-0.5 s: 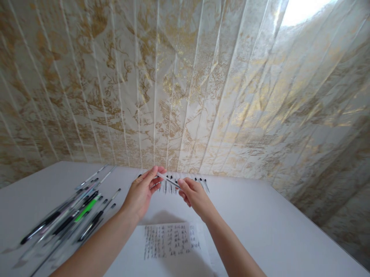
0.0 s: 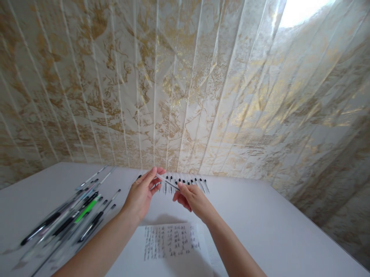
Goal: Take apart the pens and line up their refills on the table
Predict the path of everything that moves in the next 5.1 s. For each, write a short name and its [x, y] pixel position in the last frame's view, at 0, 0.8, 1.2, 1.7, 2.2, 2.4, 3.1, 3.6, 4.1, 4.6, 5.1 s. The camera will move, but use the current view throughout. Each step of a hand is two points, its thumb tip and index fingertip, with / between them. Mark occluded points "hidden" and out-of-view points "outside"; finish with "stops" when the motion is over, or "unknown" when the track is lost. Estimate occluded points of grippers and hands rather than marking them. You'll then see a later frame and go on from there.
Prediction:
clear pen barrel: [171, 183] [171, 185] [194, 184] [166, 188] [162, 180] [162, 181] [153, 167] hidden hidden hidden hidden
black pen refill: hidden hidden [152, 169] [158, 181] [165, 196] [164, 197] [156, 191] [174, 206] [186, 220] [188, 195] [215, 188]
left hand: [158, 168]/[161, 170] [153, 171]/[157, 172] [129, 165]/[131, 170] [154, 171]/[155, 173] [167, 173]/[169, 185] [164, 171]/[166, 184] [157, 163]/[156, 175] [177, 182]/[178, 195] [190, 195]/[191, 204] [186, 175]/[186, 185] [186, 198]/[189, 206]
right hand: [179, 181]/[176, 199] [178, 187]/[177, 198] [203, 189]/[206, 196] [178, 191]/[175, 197] [170, 191]/[172, 204] [171, 188]/[172, 202] [175, 179]/[171, 181] [199, 181]/[201, 187] [213, 180]/[214, 185] [188, 192]/[191, 199] [212, 182]/[215, 181]

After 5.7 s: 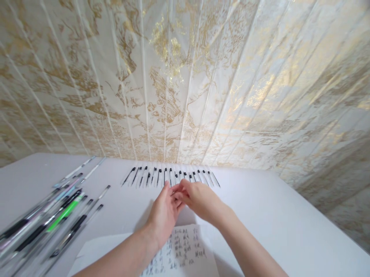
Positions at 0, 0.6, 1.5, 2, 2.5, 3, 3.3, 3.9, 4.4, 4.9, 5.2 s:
clear pen barrel: [178, 192] [216, 171] [214, 175] hidden hidden hidden hidden hidden hidden hidden hidden
clear pen barrel with dark grip: [81, 226] [81, 226] [81, 226] [81, 226] [99, 223] [168, 221] [167, 220] [174, 209] [179, 211] [179, 203] [178, 204]
left hand: [171, 182]/[183, 185] [195, 245]/[203, 231] outside/[204, 255] [112, 186]/[108, 191] [117, 196]/[103, 206] [164, 189]/[175, 193] [166, 194]/[173, 202] [170, 192]/[173, 195] [168, 191]/[170, 192] [167, 184]/[168, 184] [166, 187]/[168, 186]
right hand: [181, 192]/[181, 193] [212, 167]/[214, 165] [213, 172]/[209, 172] [192, 211]/[185, 214] [187, 212]/[178, 209] [174, 219]/[171, 241] [170, 212]/[166, 242] [177, 211]/[180, 225] [178, 213]/[183, 218] [187, 200]/[185, 217] [186, 203]/[185, 214]

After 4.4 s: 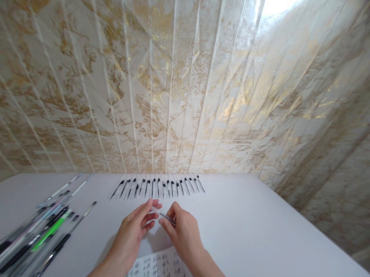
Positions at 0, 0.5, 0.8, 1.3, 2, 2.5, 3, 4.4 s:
clear pen barrel with dark grip: [165, 217] [165, 210] [165, 211] [165, 209] [164, 210] [172, 205] [191, 194] hidden
black pen refill: hidden hidden hidden hidden hidden [147, 210] [107, 212] [153, 245]
left hand: [153, 198]/[156, 200] [153, 193]/[155, 193] [151, 194]/[154, 195] [147, 194]/[150, 196] [147, 196]/[152, 196] [150, 199]/[154, 198] [118, 176]/[113, 188] [163, 209]/[166, 206]
right hand: [164, 218]/[169, 223] [172, 205]/[170, 222] [170, 208]/[170, 219] [174, 211]/[173, 212] [172, 208]/[173, 224] [179, 211]/[176, 215] [195, 198]/[193, 206] [202, 184]/[205, 181]

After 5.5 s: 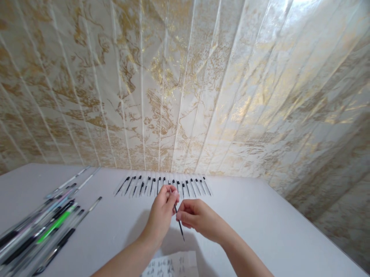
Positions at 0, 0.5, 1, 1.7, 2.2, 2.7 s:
clear pen barrel with dark grip: hidden hidden hidden [171, 209] [214, 180] [212, 183]
black pen refill: [179, 222] [215, 189] stops
left hand: [177, 188]/[176, 191] [173, 228]/[180, 220] [172, 219]/[175, 208] [162, 200]/[176, 201] [191, 232]/[197, 232] [189, 234]/[195, 233]
right hand: [179, 214]/[181, 221] [213, 184]/[215, 181] [206, 191]/[198, 187] [176, 221]/[169, 223] [211, 177]/[213, 175] [209, 178]/[210, 176]

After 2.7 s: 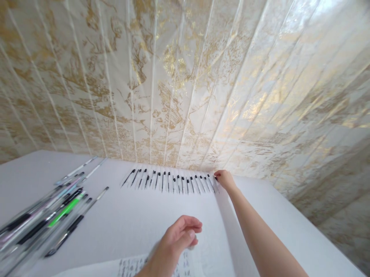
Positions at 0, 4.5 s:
left hand: [196, 228]/[201, 227] [169, 208]/[175, 224]

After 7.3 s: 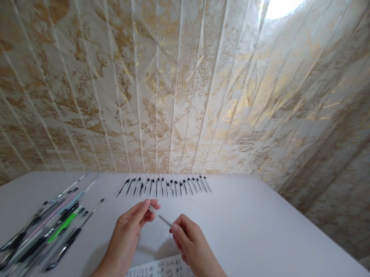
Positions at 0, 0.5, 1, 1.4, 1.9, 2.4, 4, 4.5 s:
translucent gel pen: [165, 221] [172, 220] [168, 217] [164, 220] [170, 226] [175, 228] [122, 221] [103, 189]
left hand: [149, 200]/[154, 202] [156, 213]/[164, 209] [143, 196]/[153, 199] [148, 202]/[157, 202] [153, 212]/[158, 210] [155, 216]/[162, 215] [154, 194]/[144, 203] [124, 174]/[123, 175]
right hand: [172, 225]/[174, 235] [180, 228]/[179, 232] [179, 229]/[176, 235] [171, 234]/[171, 237] [184, 233]/[182, 237] [182, 233]/[192, 248] [173, 243]/[168, 238] [171, 266]/[158, 252]

